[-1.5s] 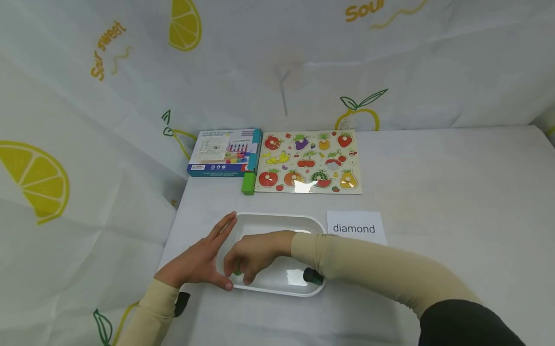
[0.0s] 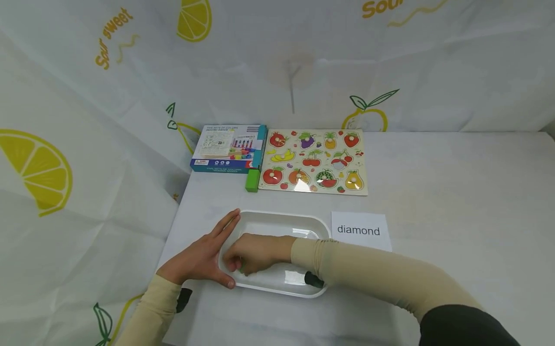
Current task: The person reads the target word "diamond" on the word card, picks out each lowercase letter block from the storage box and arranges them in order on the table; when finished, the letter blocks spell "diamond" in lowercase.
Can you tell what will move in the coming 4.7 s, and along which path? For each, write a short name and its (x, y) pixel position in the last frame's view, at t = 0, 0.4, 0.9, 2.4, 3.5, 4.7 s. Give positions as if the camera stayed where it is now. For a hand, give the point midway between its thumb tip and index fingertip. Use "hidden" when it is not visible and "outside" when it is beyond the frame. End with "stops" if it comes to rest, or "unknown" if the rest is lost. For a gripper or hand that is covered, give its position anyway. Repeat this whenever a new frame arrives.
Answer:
green letter n block: hidden (248, 262) (343, 240) (412, 272) (408, 274) (408, 274)
right hand: (245, 272) (250, 261) (340, 235) (418, 268) (310, 253) (246, 270)

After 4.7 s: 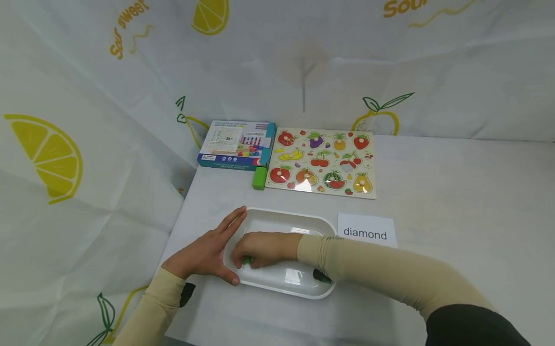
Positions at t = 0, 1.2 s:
green letter d block: (246, 260) (379, 233)
right hand: (250, 269) (383, 230)

